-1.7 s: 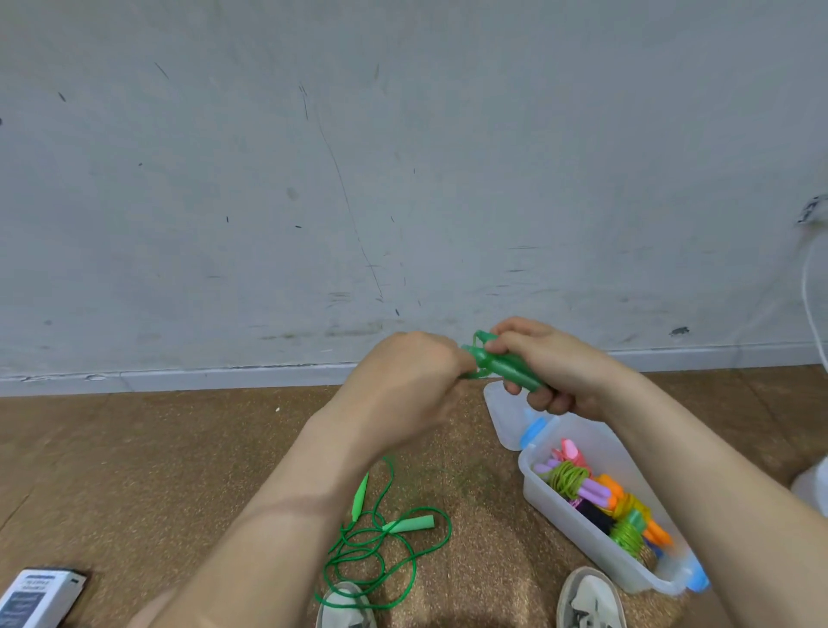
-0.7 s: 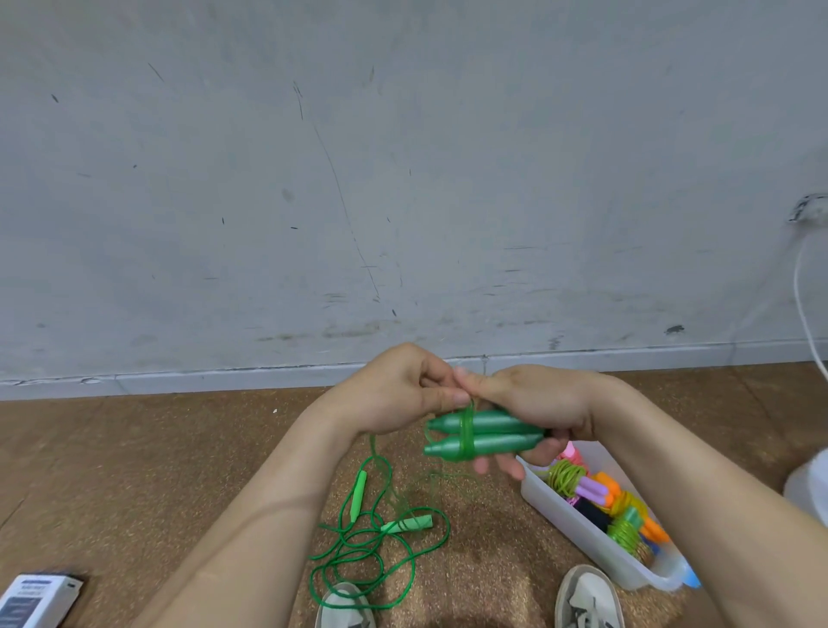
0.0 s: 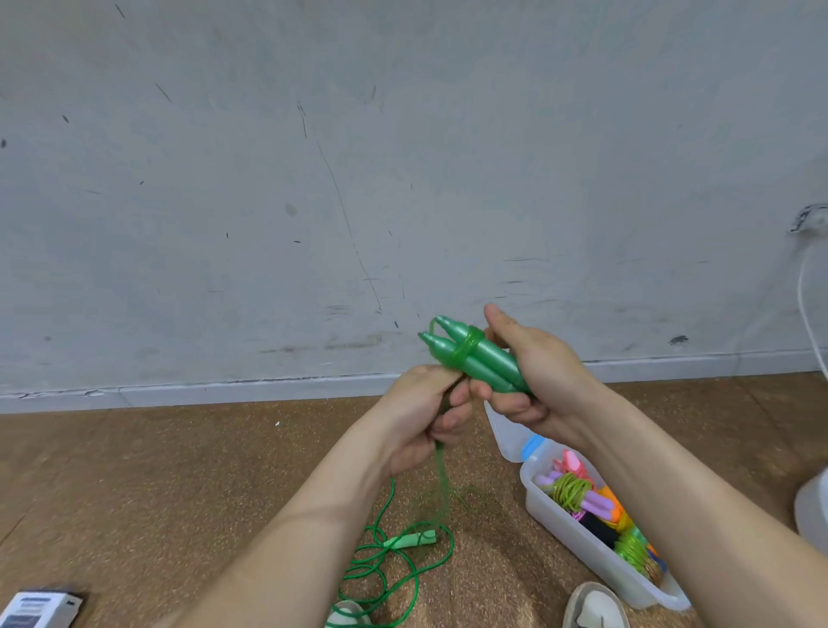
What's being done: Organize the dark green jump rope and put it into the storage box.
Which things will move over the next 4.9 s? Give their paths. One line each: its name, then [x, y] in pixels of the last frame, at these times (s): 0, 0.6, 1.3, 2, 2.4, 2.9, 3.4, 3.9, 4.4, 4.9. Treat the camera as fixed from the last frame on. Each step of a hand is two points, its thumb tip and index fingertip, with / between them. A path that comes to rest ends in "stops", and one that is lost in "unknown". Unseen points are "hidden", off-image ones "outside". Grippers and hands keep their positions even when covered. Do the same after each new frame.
dark green jump rope: [475, 355] [487, 370] [470, 423] [474, 350] [485, 352] [462, 425] [453, 410] [495, 335] [460, 406] [462, 411]
left hand: [472, 359]/[475, 397] [464, 374]/[464, 367] [468, 405]/[469, 397] [462, 356]/[470, 380] [483, 391]/[468, 394] [463, 387]/[461, 383] [466, 369]/[465, 410] [466, 373]/[464, 379] [464, 382]/[456, 371] [462, 378]/[458, 378]
right hand: [484, 308]/[474, 356] [506, 329]/[506, 380] [479, 380]/[495, 403] [487, 316]/[474, 361] [517, 322]/[513, 362] [454, 370]/[483, 412] [449, 331]/[451, 379] [526, 311]/[510, 339] [466, 352]/[490, 383] [440, 368]/[464, 424]

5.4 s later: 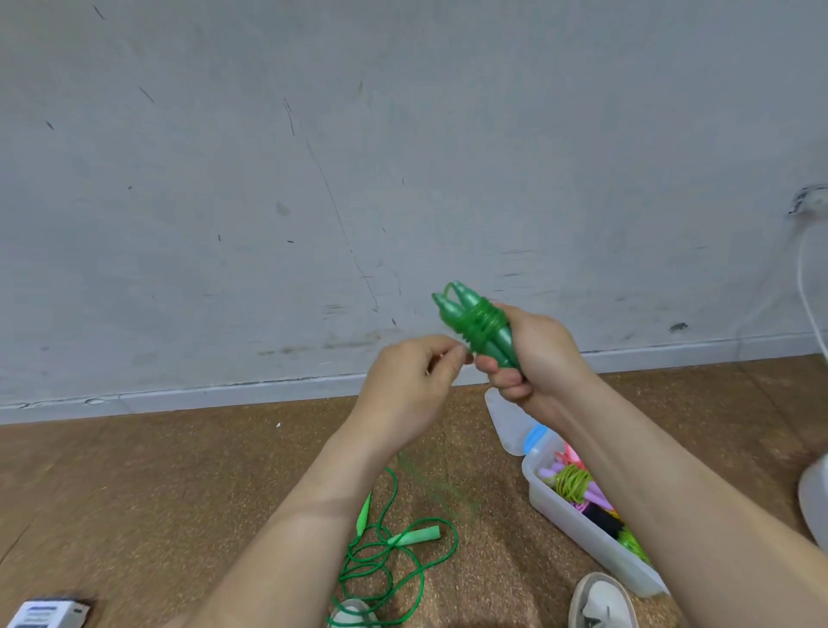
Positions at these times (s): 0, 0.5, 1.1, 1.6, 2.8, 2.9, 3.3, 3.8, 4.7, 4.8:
dark green jump rope: [479, 324] [477, 393] [474, 427] [474, 346] [470, 419] [466, 395] [500, 327] [481, 367] [479, 336] [478, 339]
left hand: [465, 347]/[467, 373] [479, 387]/[462, 372] [480, 401]/[469, 399] [463, 369]/[468, 375] [478, 373]/[466, 382] [470, 348]/[464, 373] [482, 366]/[477, 383] [491, 396]/[483, 401] [466, 354]/[475, 350] [473, 347]/[477, 351]
right hand: [496, 310]/[478, 329] [467, 342]/[496, 383] [452, 363]/[487, 393] [490, 325]/[489, 342] [453, 349]/[476, 392] [460, 323]/[479, 366] [538, 309]/[523, 332] [501, 312]/[505, 352] [495, 319]/[472, 342] [497, 322]/[469, 342]

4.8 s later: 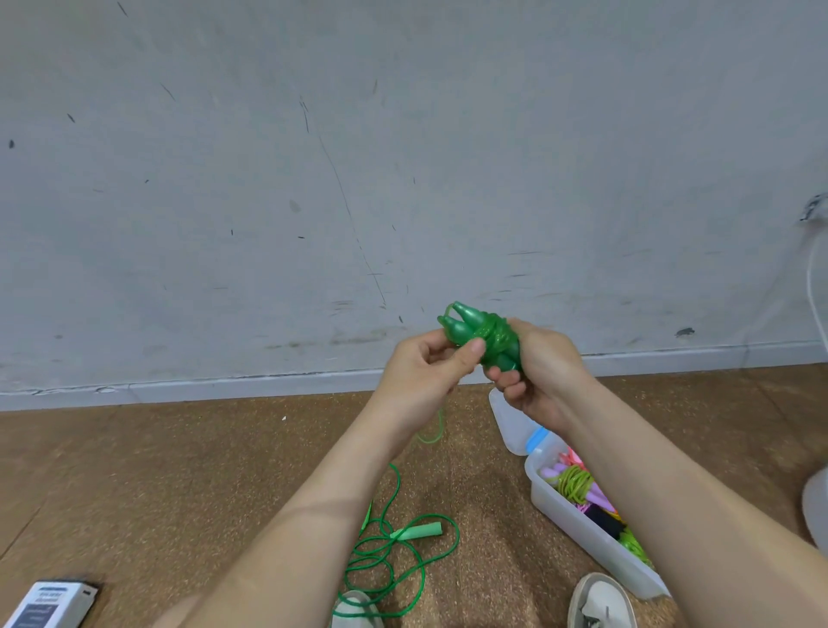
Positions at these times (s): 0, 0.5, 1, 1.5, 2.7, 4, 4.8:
dark green jump rope: [486, 337] [479, 337] [488, 358] [477, 364] [500, 389] [508, 394] [500, 367]
left hand: [482, 344]/[486, 348] [460, 353]/[473, 354] [479, 358]/[485, 353] [451, 362]/[446, 372] [463, 365]/[473, 366] [465, 363]/[476, 352] [461, 357]/[478, 332]
right hand: [505, 320]/[478, 339] [454, 352]/[452, 346] [458, 380]/[479, 368] [462, 385]/[481, 373] [470, 394]/[501, 406] [481, 387]/[499, 420] [481, 354]/[481, 390]

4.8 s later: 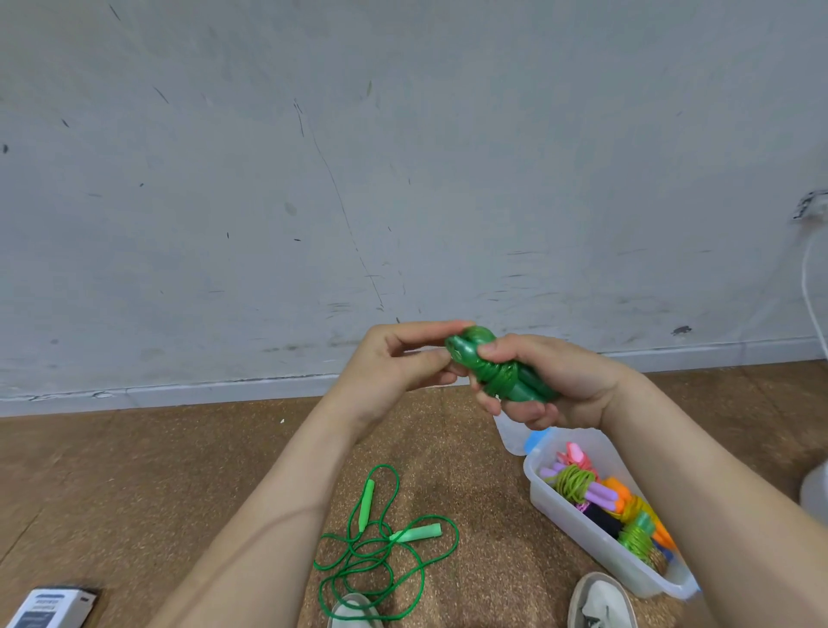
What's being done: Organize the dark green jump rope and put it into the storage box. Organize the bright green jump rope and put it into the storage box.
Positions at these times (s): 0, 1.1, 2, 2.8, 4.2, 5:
dark green jump rope: [495, 368] [482, 345] [543, 355] [641, 463] hidden [615, 476]
left hand: [457, 358]/[473, 332] [459, 353]/[465, 345] [529, 373]/[541, 358] [643, 452]/[624, 427] [548, 458]/[563, 460] [434, 590]/[426, 584]
right hand: [476, 355]/[477, 391] [465, 310]/[471, 333] [530, 378]/[525, 346] [654, 476]/[640, 446] [605, 459]/[591, 449] [449, 583]/[437, 551]

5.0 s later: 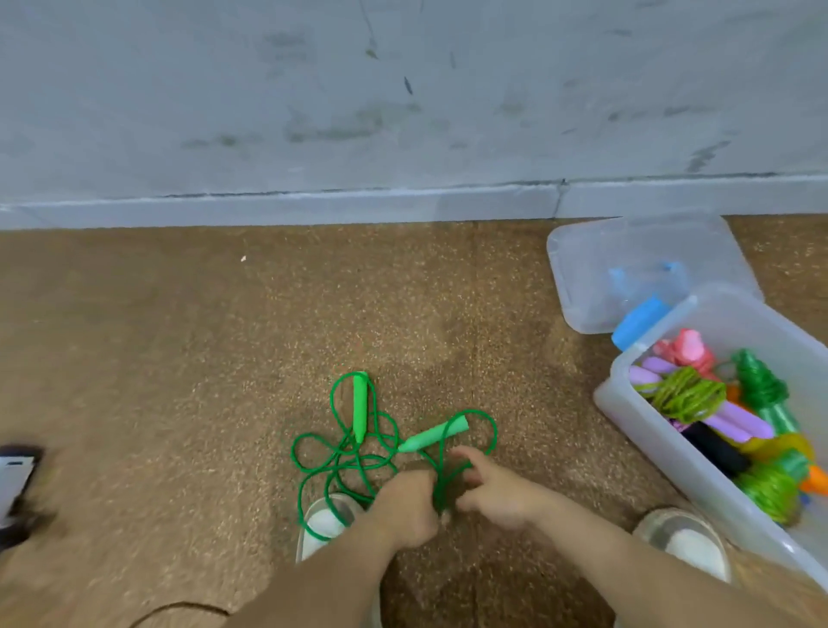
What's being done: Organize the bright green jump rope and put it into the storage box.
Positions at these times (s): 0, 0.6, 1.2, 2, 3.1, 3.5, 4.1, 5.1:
bright green jump rope: [382, 451] [441, 397] hidden hidden hidden hidden hidden hidden
left hand: [442, 508]/[432, 493] [353, 228]/[374, 210] unknown
right hand: [464, 508]/[450, 455] [502, 292]/[492, 296] unknown

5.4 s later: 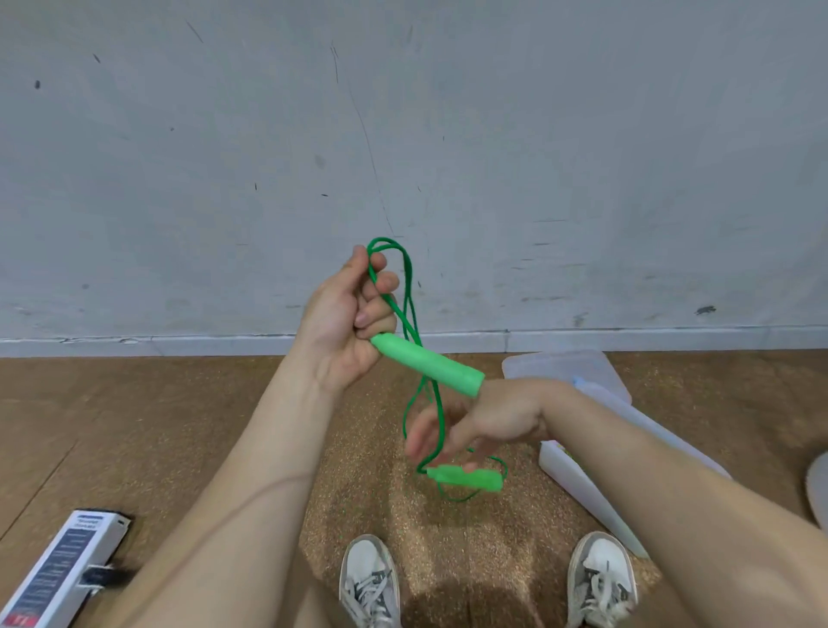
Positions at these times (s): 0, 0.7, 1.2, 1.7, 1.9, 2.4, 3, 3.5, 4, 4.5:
bright green jump rope: [427, 375] [417, 390] [442, 381] [448, 369] [455, 364] [444, 365] [490, 302] [495, 376] [479, 388] [499, 298]
left hand: [365, 249]/[379, 266] [378, 282]/[379, 302] [429, 311]/[412, 287] [417, 281]/[422, 292] [392, 257]/[392, 285] [440, 274]/[406, 314] [449, 327]/[459, 317] [505, 376]/[504, 354] [499, 357]/[481, 358] [473, 303]/[485, 322]
right hand: [443, 454]/[408, 450] [462, 280]/[451, 277] [414, 361]/[403, 358] [417, 373]/[429, 381] [426, 360]/[427, 373] [420, 387]/[419, 395] [465, 338]/[480, 328] [509, 398]/[521, 393] [464, 393]/[501, 419] [489, 307]/[506, 331]

